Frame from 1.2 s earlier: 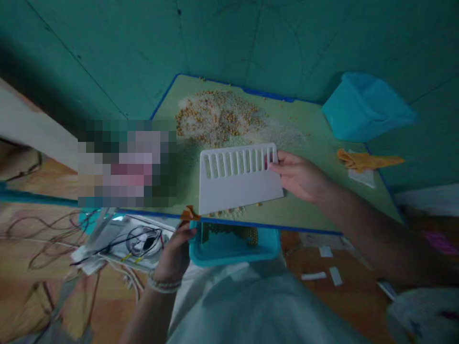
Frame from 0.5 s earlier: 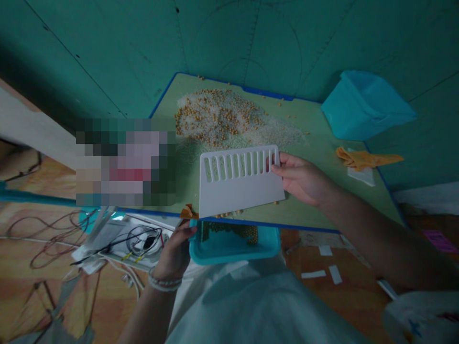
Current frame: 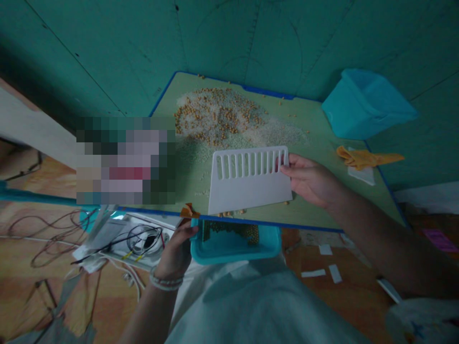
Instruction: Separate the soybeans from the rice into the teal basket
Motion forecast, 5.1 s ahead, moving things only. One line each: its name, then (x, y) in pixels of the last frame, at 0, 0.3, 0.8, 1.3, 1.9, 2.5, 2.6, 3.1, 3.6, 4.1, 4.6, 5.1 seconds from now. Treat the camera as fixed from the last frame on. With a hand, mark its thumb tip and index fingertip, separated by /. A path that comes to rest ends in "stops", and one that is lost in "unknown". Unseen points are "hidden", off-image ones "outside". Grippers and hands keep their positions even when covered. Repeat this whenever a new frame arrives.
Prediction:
white slotted plastic scraper: (250, 179) (261, 175) hidden hidden (294, 186) (292, 189) (294, 188) (294, 184) (291, 193) (288, 189) (276, 188) (274, 190)
teal basket with beans: (236, 240) (236, 240) (250, 240) (260, 243) (241, 241) (241, 240) (241, 240) (240, 239) (240, 239) (239, 239) (230, 238) (231, 239)
left hand: (202, 227)/(204, 228) (204, 228)/(206, 225) (219, 225)/(217, 222) (230, 228)/(226, 227) (212, 228)/(214, 228) (210, 226)/(212, 227) (210, 225)/(213, 226) (209, 227)/(213, 223) (209, 226)/(211, 225) (206, 226)/(210, 223) (198, 227)/(199, 228) (200, 226)/(201, 228)
right hand: (277, 168)/(274, 163) (288, 166)/(284, 160) unknown

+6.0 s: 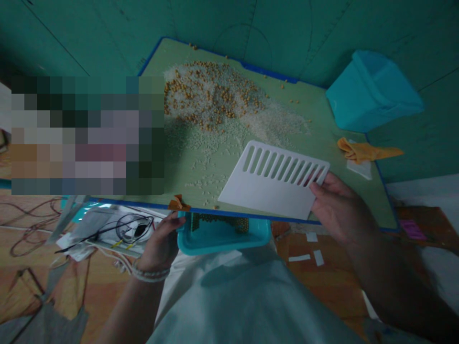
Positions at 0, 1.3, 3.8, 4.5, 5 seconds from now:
white slotted plastic scraper: (275, 179) (240, 182) (264, 93) (261, 104) (228, 98)
right hand: (305, 181)/(301, 174) (276, 186)/(270, 179) (291, 102)/(292, 99) (290, 112)/(291, 106) (259, 101)/(257, 93)

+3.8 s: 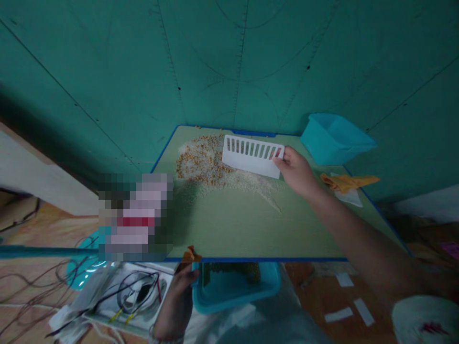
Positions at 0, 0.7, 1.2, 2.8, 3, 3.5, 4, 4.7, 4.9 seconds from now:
white slotted plastic scraper: (252, 156) (251, 165) (227, 163) (232, 182) (229, 184) (226, 199) (229, 206) (239, 225) (243, 230)
right hand: (273, 159)/(273, 157) (273, 168)/(273, 164) (250, 161)/(248, 157) (256, 182)/(254, 176) (253, 182)/(252, 178) (252, 192)/(250, 188) (255, 201)/(252, 196) (267, 220)/(263, 216) (271, 228)/(268, 225)

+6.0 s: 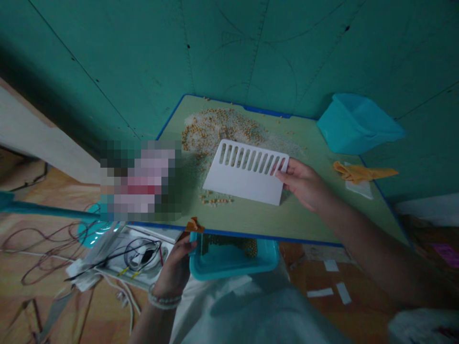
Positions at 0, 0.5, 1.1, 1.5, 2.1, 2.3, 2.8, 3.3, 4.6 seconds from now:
white slotted plastic scraper: (247, 172) (233, 181) (239, 195) (239, 196) (243, 196) (243, 199) (253, 206) (254, 219) (244, 197)
teal basket with beans: (234, 255) (228, 253) (231, 253) (231, 253) (236, 254) (238, 255) (246, 257) (257, 254) (226, 253)
left hand: (200, 243)/(207, 239) (194, 243)/(196, 241) (198, 241)/(200, 239) (198, 241)/(201, 238) (204, 240)/(208, 237) (204, 241)/(211, 237) (210, 243)/(217, 237) (218, 239)/(221, 236) (193, 240)/(197, 239)
right hand: (271, 174)/(272, 168) (258, 178)/(258, 172) (264, 190)/(265, 185) (265, 191)/(264, 186) (268, 192)/(269, 188) (269, 193)/(267, 188) (279, 198)/(273, 192) (283, 212)/(280, 211) (271, 195)/(269, 190)

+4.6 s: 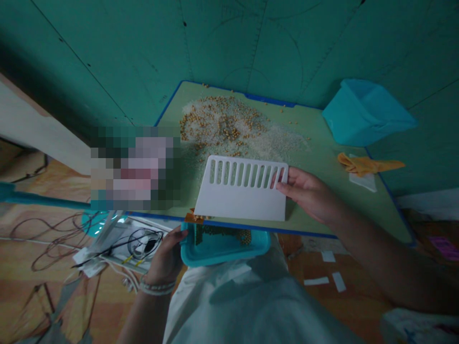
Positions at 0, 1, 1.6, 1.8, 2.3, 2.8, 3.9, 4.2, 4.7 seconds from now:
white slotted plastic scraper: (243, 188) (245, 194) (305, 140) (309, 155) (304, 166) (279, 195) (269, 148) (261, 157) (252, 167)
left hand: (191, 231)/(195, 230) (192, 232)/(193, 234) (193, 231)/(197, 228) (196, 230)/(200, 230) (200, 230)/(203, 227) (198, 230)/(200, 229) stops
right hand: (271, 186)/(270, 181) (273, 190)/(271, 187) (326, 152)/(329, 149) (334, 160)/(338, 158) (330, 170)/(328, 162) (310, 192)/(303, 185) (292, 152)/(292, 146) (285, 157)/(284, 152) (277, 167)/(277, 162)

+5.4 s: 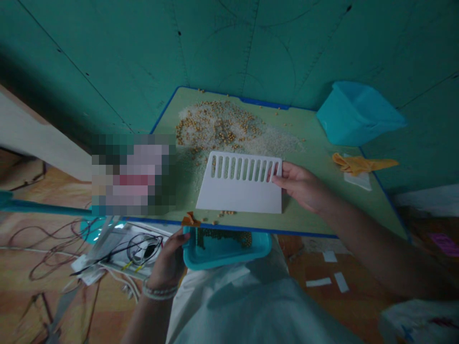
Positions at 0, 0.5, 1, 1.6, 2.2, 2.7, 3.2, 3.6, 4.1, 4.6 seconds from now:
white slotted plastic scraper: (241, 183) (241, 187) (243, 187) (242, 192) (241, 193) (240, 195) (245, 194) (251, 184) (266, 175) (270, 171)
teal basket with beans: (227, 246) (229, 245) (230, 245) (230, 246) (230, 245) (231, 245) (231, 246) (232, 247) (235, 257) (226, 255)
left hand: (195, 234)/(195, 234) (194, 234)/(197, 234) (197, 234)/(198, 233) (196, 235)/(197, 234) (196, 235)/(200, 233) (197, 234)/(202, 229) (198, 234)/(200, 233) (200, 236)/(202, 232) (196, 253)/(196, 251) (195, 252)/(194, 249)
right hand: (268, 179)/(267, 173) (268, 184)/(267, 178) (270, 186)/(269, 178) (268, 189)/(267, 183) (267, 190)/(266, 184) (268, 189)/(266, 185) (274, 191)/(272, 187) (277, 184)/(276, 180) (290, 176)/(291, 173) (301, 177)/(302, 174)

